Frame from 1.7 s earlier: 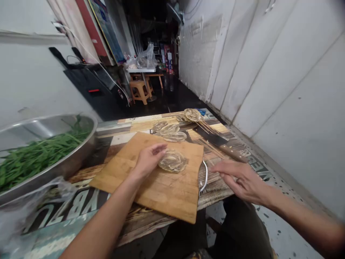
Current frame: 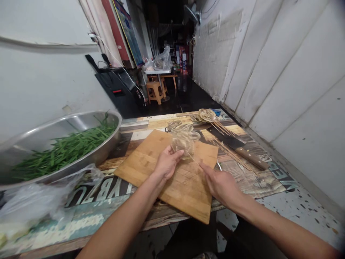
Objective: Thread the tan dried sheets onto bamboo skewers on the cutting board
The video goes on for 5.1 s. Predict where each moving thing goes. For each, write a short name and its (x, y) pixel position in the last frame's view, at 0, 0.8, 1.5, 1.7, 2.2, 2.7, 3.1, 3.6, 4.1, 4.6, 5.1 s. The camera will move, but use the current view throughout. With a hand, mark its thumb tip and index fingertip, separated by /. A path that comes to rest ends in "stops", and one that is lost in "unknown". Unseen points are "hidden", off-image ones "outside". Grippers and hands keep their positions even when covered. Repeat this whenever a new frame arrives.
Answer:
tan dried oval sheet: (183, 146) (176, 142) (177, 143) (177, 143) (178, 143) (181, 145) (183, 147) (181, 150) (183, 152) (185, 154) (186, 152)
thin bamboo skewer: (220, 186) (215, 196) (213, 197) (210, 197) (211, 197) (214, 190) (221, 194) (214, 188) (218, 194) (215, 199) (219, 197)
right hand: (207, 177)/(200, 165) (199, 174)/(192, 168) (197, 171)/(188, 167) (195, 169)/(186, 167) (195, 169)/(188, 167) (197, 168)/(191, 166) (199, 169)/(193, 170) (202, 175)/(196, 169) (200, 174)/(196, 177) (196, 170)/(194, 174) (197, 169)/(195, 172)

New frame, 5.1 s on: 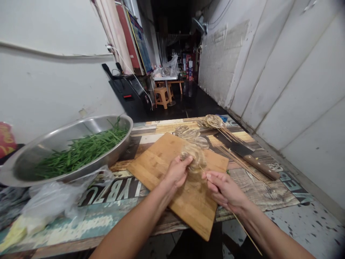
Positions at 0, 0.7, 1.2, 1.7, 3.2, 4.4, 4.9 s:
tan dried oval sheet: (194, 158) (196, 158) (192, 157) (193, 157) (198, 161) (202, 165) (202, 167)
thin bamboo skewer: (228, 206) (226, 209) (223, 198) (230, 210) (231, 213) (231, 205) (234, 214)
right hand: (205, 175)/(203, 178) (205, 176)/(200, 176) (209, 186)/(202, 176) (209, 179)/(203, 181) (208, 177)/(205, 180) (212, 179)/(210, 186) (213, 179)/(209, 183)

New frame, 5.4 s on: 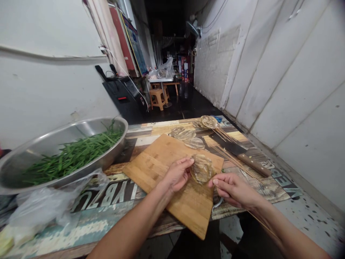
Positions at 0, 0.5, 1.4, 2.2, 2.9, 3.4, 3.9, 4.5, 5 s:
tan dried oval sheet: (202, 169) (203, 174) (196, 170) (190, 169) (189, 168) (189, 165) (207, 121) stops
thin bamboo skewer: (240, 203) (239, 204) (222, 199) (216, 202) (216, 193) (216, 191) (227, 136) (223, 135) (222, 133)
left hand: (196, 161)/(195, 160) (198, 164)/(196, 164) (192, 157)/(189, 161) (184, 155)/(183, 160) (199, 185)/(198, 165) (196, 179)/(194, 165) (179, 173)/(176, 156) (184, 177)/(185, 159) (184, 174)/(186, 162)
right hand: (211, 180)/(209, 188) (213, 182)/(211, 191) (208, 184)/(205, 193) (205, 184)/(203, 194) (221, 198)/(212, 189) (222, 196)/(217, 194) (230, 145)/(228, 144) (225, 136)/(226, 137) (232, 156)/(230, 158)

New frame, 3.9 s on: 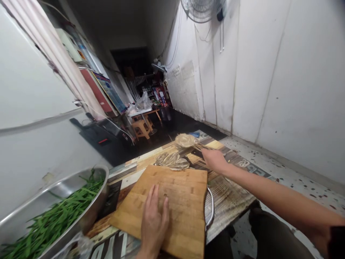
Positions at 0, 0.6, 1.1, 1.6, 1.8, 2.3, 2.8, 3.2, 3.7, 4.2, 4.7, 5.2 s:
tan dried oval sheet: (171, 158) (171, 158) (171, 158) (171, 155) (170, 153) (166, 169) (149, 168) (147, 166) (145, 168) (147, 167) (151, 166) (155, 168)
thin bamboo skewer: hidden hidden (218, 167) (215, 172) (214, 172) (210, 169) (185, 184) (183, 189) (184, 190) stops
left hand: (166, 202)/(159, 185) (171, 204)/(167, 186) (171, 201)/(172, 188) unknown
right hand: (206, 156)/(204, 156) (201, 149)/(203, 150) (212, 165)/(212, 167) (206, 169)/(203, 170) (207, 167)/(204, 168) (197, 165)/(194, 162) (171, 181)/(167, 180) (171, 185)/(166, 185) (172, 185)/(166, 185) (172, 184)/(167, 185) stops

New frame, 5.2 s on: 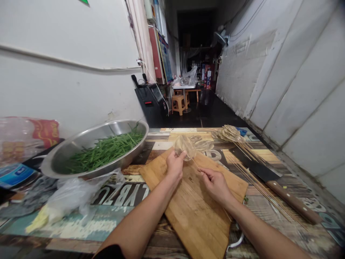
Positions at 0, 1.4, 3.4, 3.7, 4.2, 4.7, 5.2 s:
tan dried oval sheet: (185, 147) (192, 151) (194, 157) (196, 159) (197, 159) (201, 161) (200, 160)
thin bamboo skewer: (213, 191) (227, 198) (220, 201) (229, 199) (232, 201) (231, 205) (228, 200)
left hand: (187, 151)/(183, 148) (195, 156)/(191, 153) (196, 159)/(195, 159) (197, 160)/(196, 160) (195, 156)/(192, 157) (198, 161)/(199, 160) (197, 156)/(195, 156)
right hand: (202, 173)/(196, 170) (203, 167)/(198, 166) (203, 170)/(202, 174) (205, 167)/(204, 173) (206, 172)/(203, 176) (207, 171)/(206, 178) (206, 169)/(209, 178)

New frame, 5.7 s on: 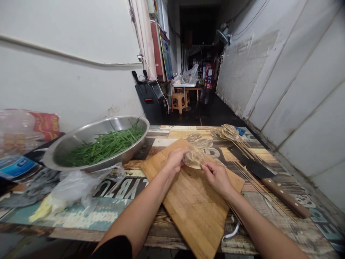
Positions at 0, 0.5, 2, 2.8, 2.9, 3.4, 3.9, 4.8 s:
tan dried oval sheet: (195, 158) (193, 157) (193, 156) (194, 156) (194, 156) (195, 156) (195, 156) (195, 148)
thin bamboo skewer: (222, 194) (220, 191) (220, 188) (222, 183) (221, 183) (220, 186) (219, 187) (216, 186)
left hand: (190, 149)/(188, 151) (187, 149)/(187, 149) (192, 151)/(192, 153) (188, 149)/(188, 149) (189, 149)/(189, 149) (193, 148)/(192, 152) (186, 148)/(186, 148) (199, 151)/(199, 153)

